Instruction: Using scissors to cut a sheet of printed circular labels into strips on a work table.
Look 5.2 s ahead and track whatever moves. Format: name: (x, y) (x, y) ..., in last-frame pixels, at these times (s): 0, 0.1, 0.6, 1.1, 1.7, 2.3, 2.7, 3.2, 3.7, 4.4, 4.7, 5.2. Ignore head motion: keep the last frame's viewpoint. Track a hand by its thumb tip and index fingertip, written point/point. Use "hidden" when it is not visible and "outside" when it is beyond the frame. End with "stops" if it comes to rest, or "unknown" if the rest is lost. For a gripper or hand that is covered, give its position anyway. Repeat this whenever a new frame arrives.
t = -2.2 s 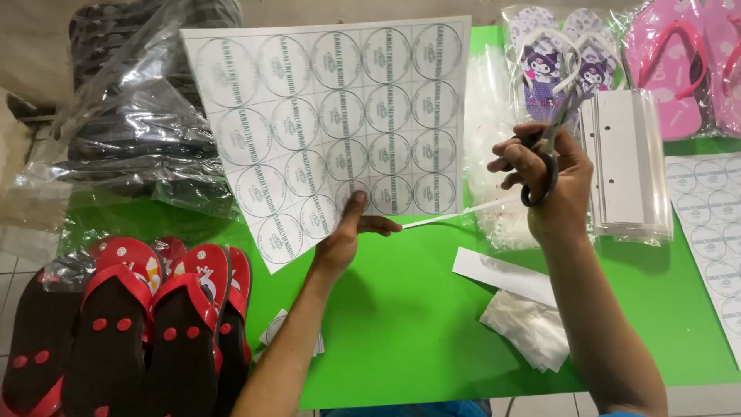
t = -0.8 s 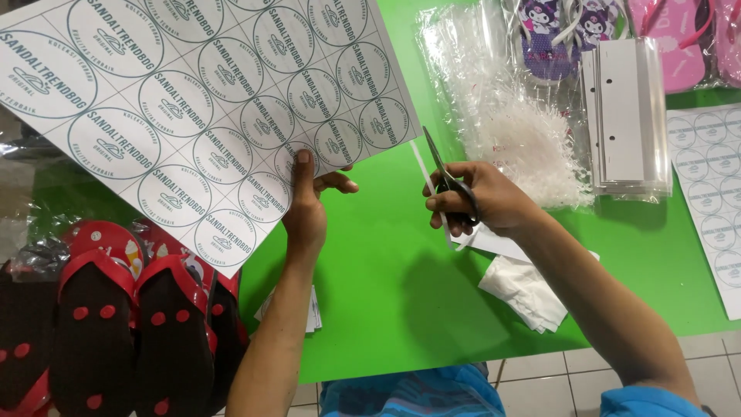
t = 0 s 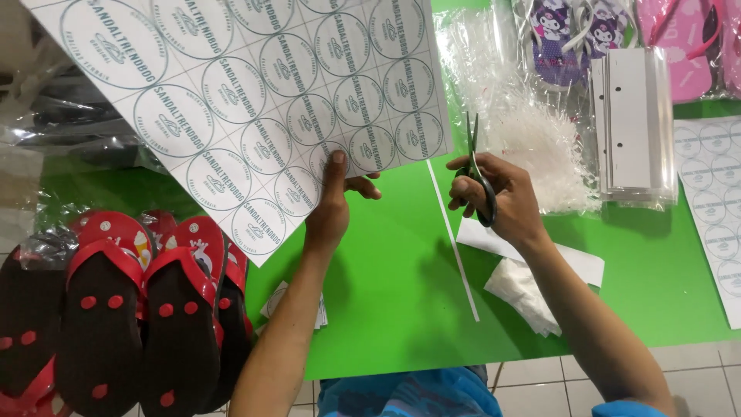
sheet of printed circular labels: (284, 98) (286, 96) (330, 98) (266, 105) (277, 111) (279, 117) (275, 117) (278, 116) (279, 119) (279, 115) stops
black-handled scissors: (475, 171) (480, 161) (490, 148) (442, 187) (441, 193) (441, 190) (440, 190) (440, 189) (440, 187) (440, 183) stops
left hand: (339, 158)/(366, 163) (344, 157)/(369, 161) (376, 178)/(394, 176) (330, 160)/(362, 156) (340, 162)/(376, 167) (341, 162)/(377, 170) (340, 162)/(377, 170) (340, 160)/(379, 174) (342, 161)/(381, 174) (344, 162)/(378, 171) (346, 160)/(379, 171) (347, 166)/(381, 179)
right hand: (450, 183)/(451, 165) (451, 170)/(452, 158) (456, 160)/(469, 140) (419, 202)/(423, 175) (423, 206)/(423, 187) (421, 203)/(421, 186) (420, 203)/(420, 187) (423, 202)/(422, 188) (419, 200)/(423, 189) (418, 195)/(424, 191) stops

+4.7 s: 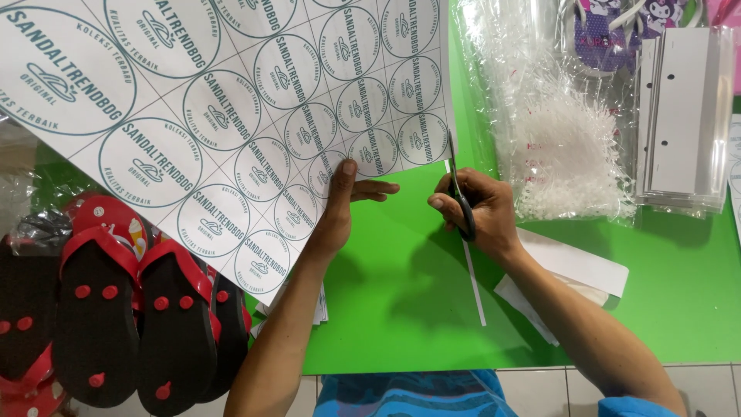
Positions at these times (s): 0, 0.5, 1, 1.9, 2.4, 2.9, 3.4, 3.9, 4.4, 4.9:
black-handled scissors: (455, 185) (455, 184) (457, 183) (456, 177) (455, 179) (454, 179) (451, 175) (448, 168) stops
left hand: (349, 165)/(387, 174) (352, 170)/(390, 182) (354, 168)/(392, 178) (354, 170)/(391, 181) (354, 173)/(393, 187) (356, 183)/(380, 185) (353, 182)/(378, 182) (350, 182)/(377, 183) stops
right hand: (428, 199)/(437, 195) (428, 198)/(437, 192) (429, 196)/(439, 192) (427, 189)/(437, 187) (426, 191)/(436, 189) (428, 190)/(435, 185) (425, 185)/(433, 183) (424, 181)/(433, 178) (423, 181)/(434, 180) (422, 175)/(432, 174)

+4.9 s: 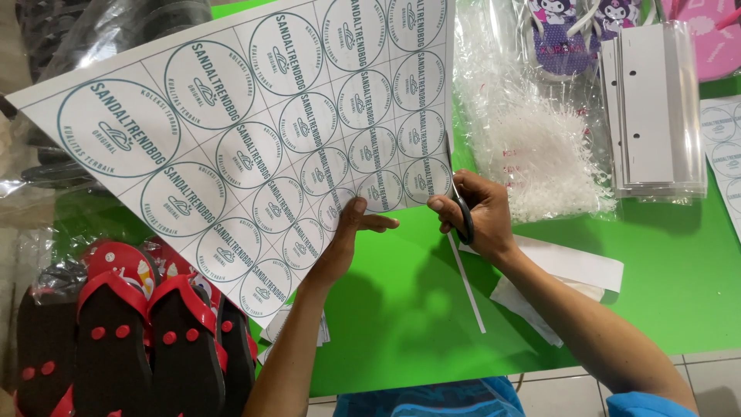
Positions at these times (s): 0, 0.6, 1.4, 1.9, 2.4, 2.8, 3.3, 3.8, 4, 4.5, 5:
sheet of printed circular labels: (307, 151) (309, 150) (329, 155) (314, 152) (307, 151) (333, 157) (352, 161) (358, 163) (358, 164) (364, 165) (365, 165)
black-handled scissors: (456, 190) (455, 190) (465, 201) (456, 181) (450, 174) (468, 188) (481, 201) (485, 199) (486, 198) (489, 196) (491, 196)
left hand: (362, 202)/(388, 205) (365, 204)/(391, 213) (374, 211)/(399, 227) (364, 204)/(391, 220) (362, 205)/(387, 216) (378, 214)/(402, 227) (390, 218)/(414, 237) (391, 221)/(416, 237) stops
right hand: (432, 200)/(442, 200) (431, 199)/(440, 199) (439, 210)/(448, 210) (429, 189)/(437, 187) (424, 185)/(432, 182) (439, 196)/(446, 192) (454, 208)/(461, 205) (457, 203)/(464, 200) (459, 204)/(466, 201) (458, 201)/(465, 199) (465, 200)/(471, 198)

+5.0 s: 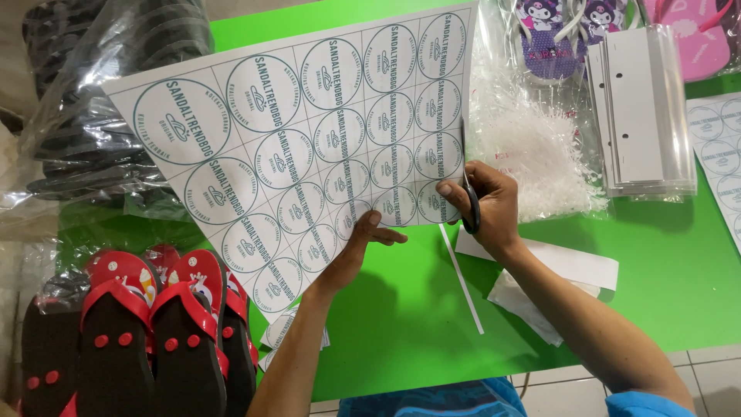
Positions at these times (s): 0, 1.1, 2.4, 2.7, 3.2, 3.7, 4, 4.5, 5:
sheet of printed circular labels: (339, 161) (348, 164) stops
black-handled scissors: (467, 176) (475, 172) (481, 170) (482, 169) (486, 168) (485, 166) (482, 160) (477, 154) (482, 148)
right hand: (442, 184)/(447, 180) (447, 182)/(451, 176) (455, 177)/(458, 172) (454, 177)/(458, 173) (458, 175)/(461, 173) (452, 174)/(457, 174) (448, 163)/(453, 166) (441, 162)/(450, 162) (440, 154)/(451, 158)

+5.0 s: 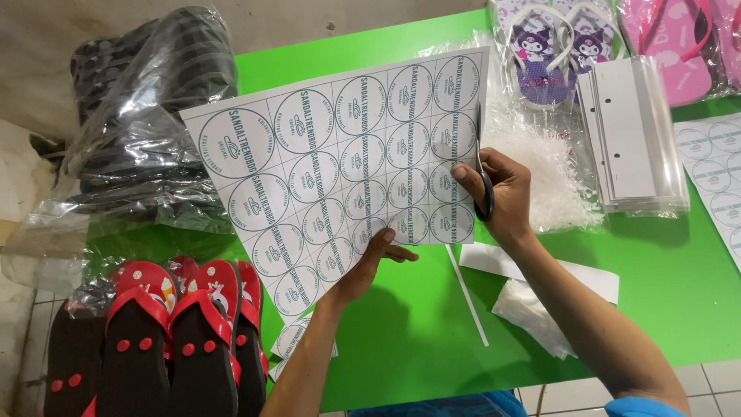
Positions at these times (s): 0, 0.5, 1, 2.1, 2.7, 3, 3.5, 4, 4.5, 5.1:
sheet of printed circular labels: (364, 181) (364, 182) (363, 181) (367, 183) (370, 183) (372, 183) (374, 183) (376, 184) stops
black-handled scissors: (479, 162) (481, 158) (480, 154) (487, 150) (488, 149) (494, 146) (497, 145) (499, 143) (506, 141) (511, 138)
left hand: (388, 233)/(410, 242) (390, 233)/(412, 242) (389, 232)/(411, 240) (390, 236)/(410, 244) (393, 237)/(411, 251) (395, 238)/(413, 253) (396, 238)/(413, 253) (400, 241)/(416, 255) stops
right hand: (441, 168)/(451, 171) (444, 160)/(454, 167) (442, 160)/(452, 166) (454, 151)/(460, 156) (453, 151)/(461, 157) (460, 148)/(468, 154) (462, 143)/(469, 151) (463, 142)/(470, 149) (476, 140)/(476, 145) (478, 134)/(479, 138)

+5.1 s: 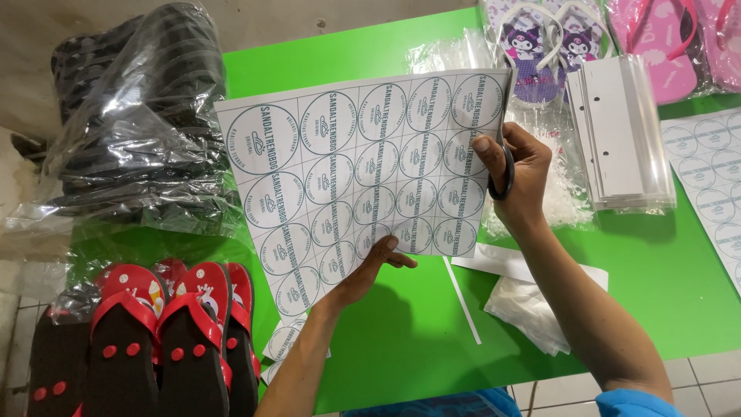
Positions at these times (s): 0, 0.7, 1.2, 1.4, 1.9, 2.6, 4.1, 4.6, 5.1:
sheet of printed circular labels: (374, 186) (374, 186) (378, 188) (377, 188) (375, 185) (380, 180) (343, 142) (286, 149) (288, 144)
black-handled scissors: (504, 137) (503, 137) (510, 134) (509, 134) (522, 126) (496, 141) (465, 140) (428, 227) (429, 228)
left hand: (397, 239)/(411, 255) (396, 240)/(412, 255) (396, 240)/(413, 258) (397, 240)/(412, 258) (390, 241)/(407, 253) (333, 230)/(322, 256) (355, 208)/(389, 218) (340, 210)/(366, 215) (345, 211)/(368, 214)
right hand: (471, 133)/(472, 136) (471, 136)/(474, 142) (478, 135)/(481, 140) (478, 134)/(480, 139) (483, 128)/(492, 129) (470, 147)/(467, 148) (430, 155)/(441, 137) (408, 246)/(409, 225) (413, 246)/(414, 225)

